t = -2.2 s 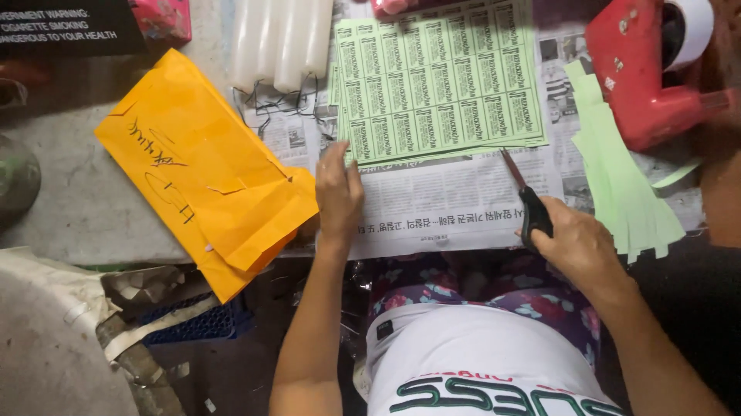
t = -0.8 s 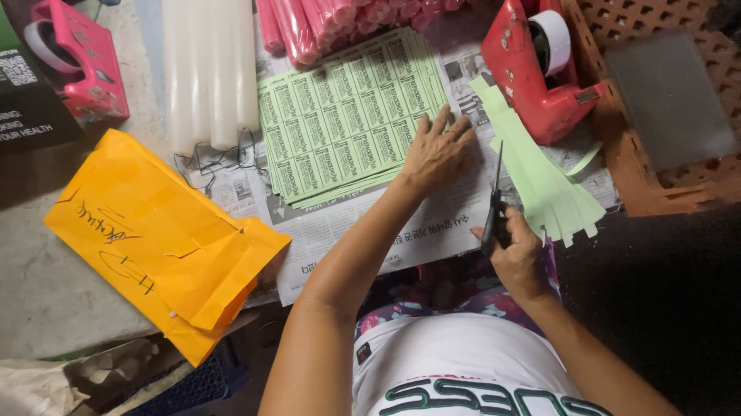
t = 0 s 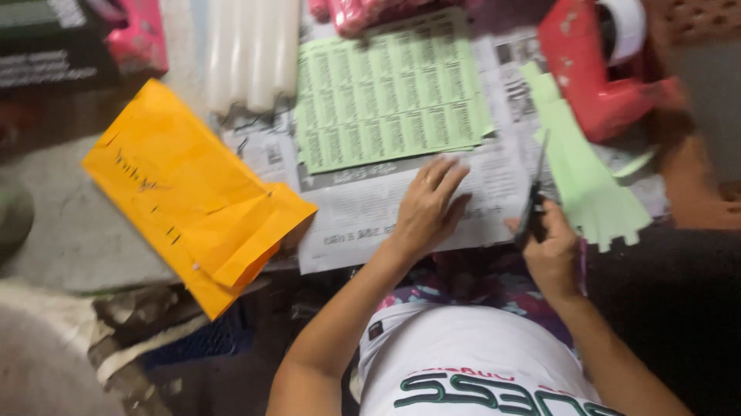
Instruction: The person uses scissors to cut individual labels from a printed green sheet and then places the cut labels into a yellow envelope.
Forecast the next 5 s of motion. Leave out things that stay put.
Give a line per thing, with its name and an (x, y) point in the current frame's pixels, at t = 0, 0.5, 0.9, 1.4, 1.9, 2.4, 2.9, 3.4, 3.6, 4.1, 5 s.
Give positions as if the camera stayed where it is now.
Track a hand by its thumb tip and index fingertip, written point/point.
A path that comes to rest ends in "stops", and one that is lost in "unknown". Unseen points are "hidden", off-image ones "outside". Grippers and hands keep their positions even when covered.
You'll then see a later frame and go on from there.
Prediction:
yellow envelope: (195, 194) (176, 196) (173, 190) (182, 188) stops
green printed label sheet: hidden hidden (246, 206) (265, 202) (265, 201) (263, 203) (263, 202) (263, 202) (263, 203) (262, 204) (256, 201)
left hand: (467, 195)/(467, 170) (254, 239)/(254, 224) (202, 185)/(206, 171) (270, 210)/(254, 208) (258, 207)/(254, 206) (258, 207)/(250, 215) (262, 211)/(249, 208) (256, 210)/(250, 208) (257, 211)/(250, 207) (257, 211)/(248, 208) (247, 204)/(246, 199)

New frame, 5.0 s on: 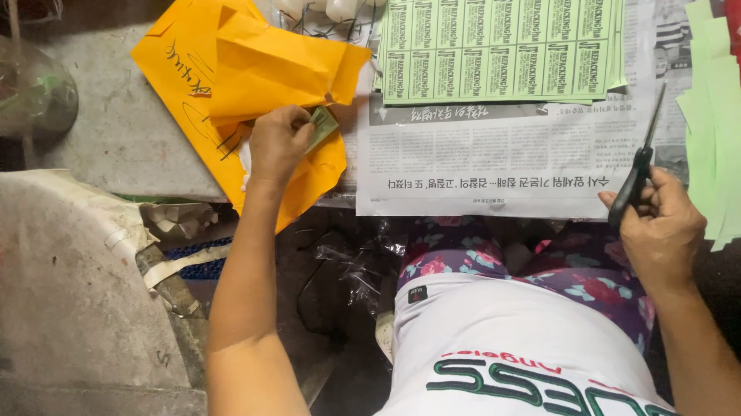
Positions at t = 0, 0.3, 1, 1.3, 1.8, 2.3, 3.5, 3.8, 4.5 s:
left hand: (310, 128)/(309, 121) (315, 129)/(321, 105) (311, 130)/(317, 107) (315, 133)/(317, 109) (319, 134)/(314, 109) (323, 133)/(315, 110) (318, 132)/(315, 109) (318, 133)/(316, 109) (323, 138)/(316, 114)

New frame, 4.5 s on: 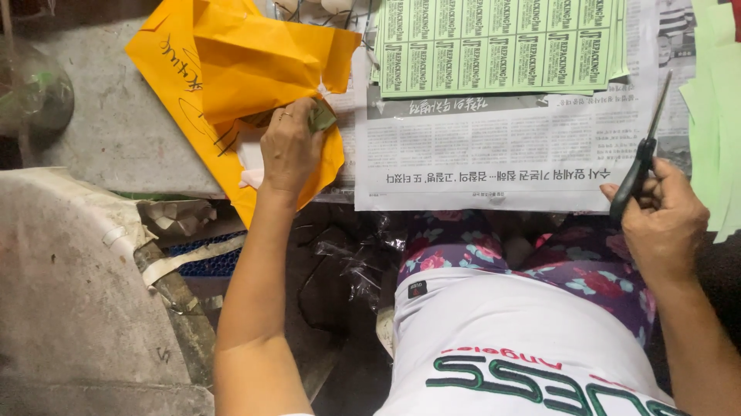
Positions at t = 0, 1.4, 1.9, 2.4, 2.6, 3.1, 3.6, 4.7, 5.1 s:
black-handled scissors: (646, 149) (646, 148) (646, 147) (645, 147) (647, 146) (645, 147) (643, 147) (589, 157) (518, 186)
yellow envelope: (236, 90) (238, 90) (240, 91) (239, 93) (239, 93) (238, 95) (233, 98) (241, 94) (247, 106)
green printed label sheet: (322, 116) (316, 118) (324, 118) (321, 128) (325, 130) (326, 130) (331, 126) (341, 141) (337, 209)
left hand: (319, 133)/(311, 109) (293, 125)/(299, 107) (311, 130)/(312, 116) (317, 136)/(311, 121) (321, 136)/(309, 124) (322, 136)/(309, 125) (316, 146)/(312, 129) (330, 149)/(334, 154) (384, 171)/(391, 180)
right hand: (608, 186)/(640, 159) (609, 185)/(641, 160) (609, 184)/(642, 157) (607, 185)/(641, 158) (608, 184)/(640, 158) (608, 183)/(639, 158) (608, 184)/(644, 157) (570, 202)/(595, 164) (507, 221)/(517, 181)

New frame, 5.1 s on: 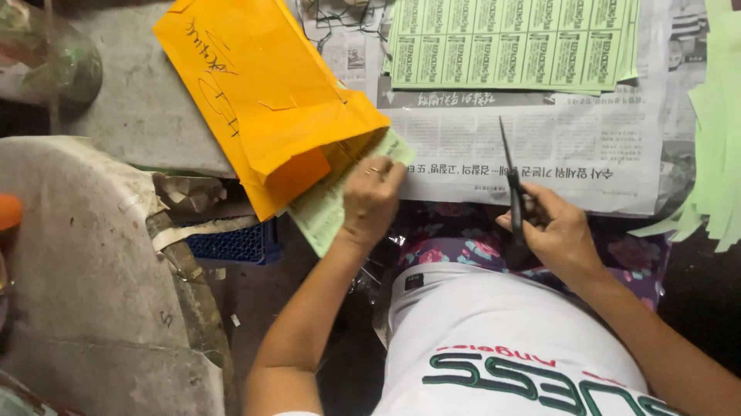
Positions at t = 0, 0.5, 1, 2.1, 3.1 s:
black-handled scissors: (514, 187) (559, 141) (626, 136) (680, 160) outside
green printed label sheet: (338, 196) (421, 168) (481, 168) (481, 166) (572, 103)
left hand: (386, 164)/(392, 173) (522, 135)/(527, 122) (573, 146)/(560, 109) (380, 204)/(367, 202) (402, 172)/(404, 162)
right hand: (500, 220)/(514, 182) (521, 184)/(549, 152) (587, 182)/(625, 142) (631, 199)/(662, 171) outside

